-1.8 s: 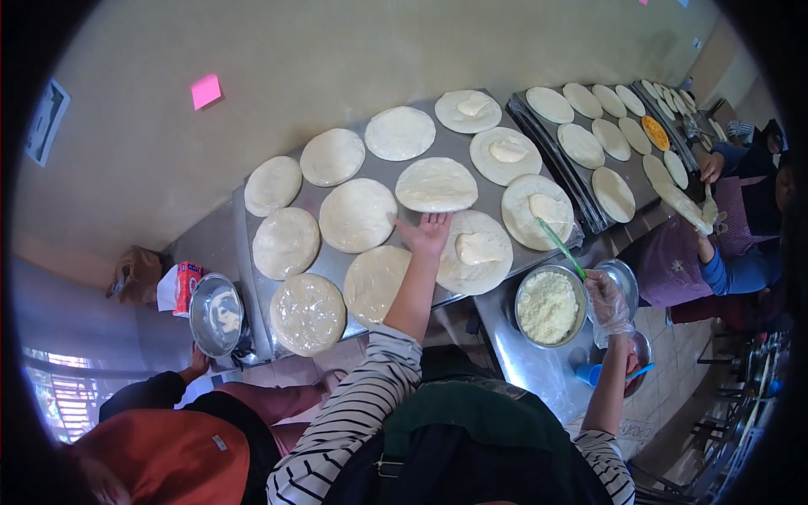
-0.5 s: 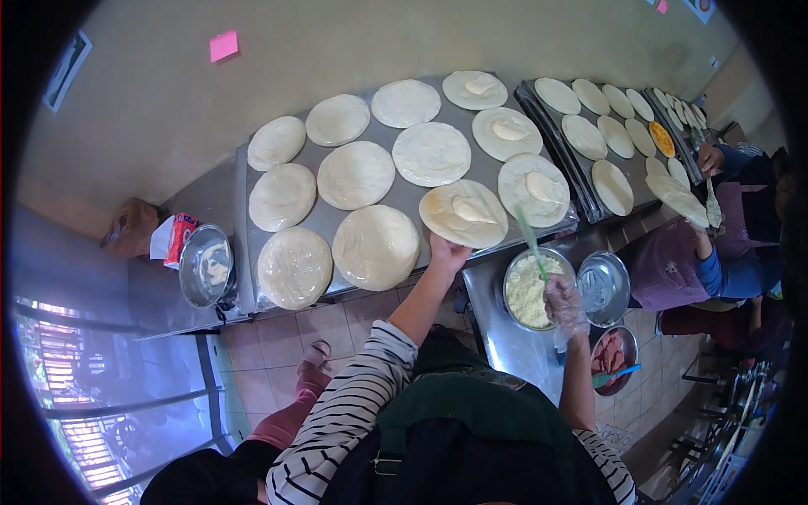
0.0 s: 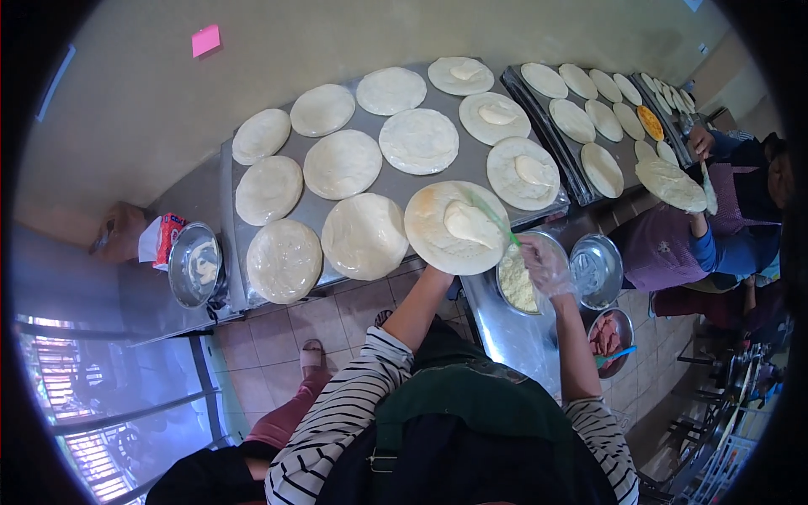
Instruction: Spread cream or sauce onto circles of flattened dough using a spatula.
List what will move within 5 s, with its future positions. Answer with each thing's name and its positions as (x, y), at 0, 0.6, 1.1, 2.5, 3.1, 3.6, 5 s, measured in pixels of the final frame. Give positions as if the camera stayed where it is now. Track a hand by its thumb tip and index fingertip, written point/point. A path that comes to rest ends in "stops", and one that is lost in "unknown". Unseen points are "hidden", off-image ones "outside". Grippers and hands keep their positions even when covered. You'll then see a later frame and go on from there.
green spatula: (496, 220) (486, 208) (464, 185) (465, 227) (433, 257) (421, 234) (440, 188)
right hand: (524, 249)/(522, 239) (527, 252)/(524, 233) (499, 223)/(499, 207) (505, 267)/(500, 251) (500, 273)/(488, 254) (484, 258)/(474, 243) (487, 223)/(481, 209)

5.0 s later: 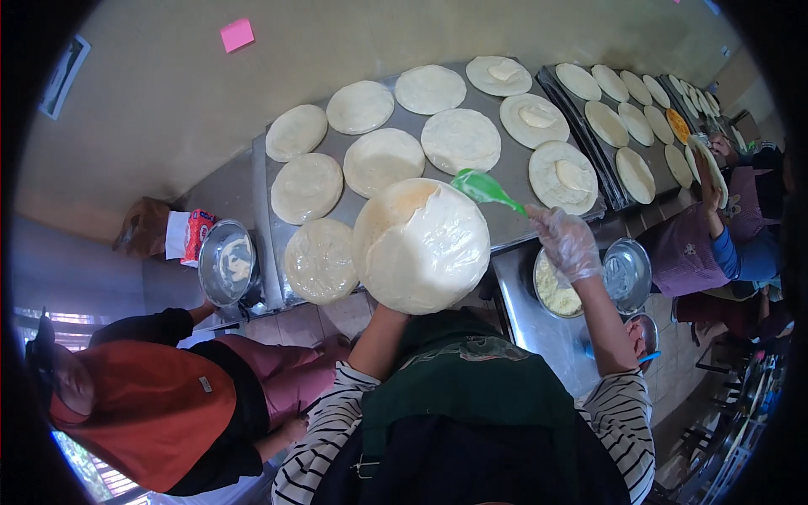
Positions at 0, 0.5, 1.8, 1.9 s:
green spatula: (489, 192) (506, 201) (485, 209) (487, 204)
right hand: (534, 228)/(528, 214) (533, 253)/(534, 239) (524, 239)/(517, 226) (523, 238)/(517, 225)

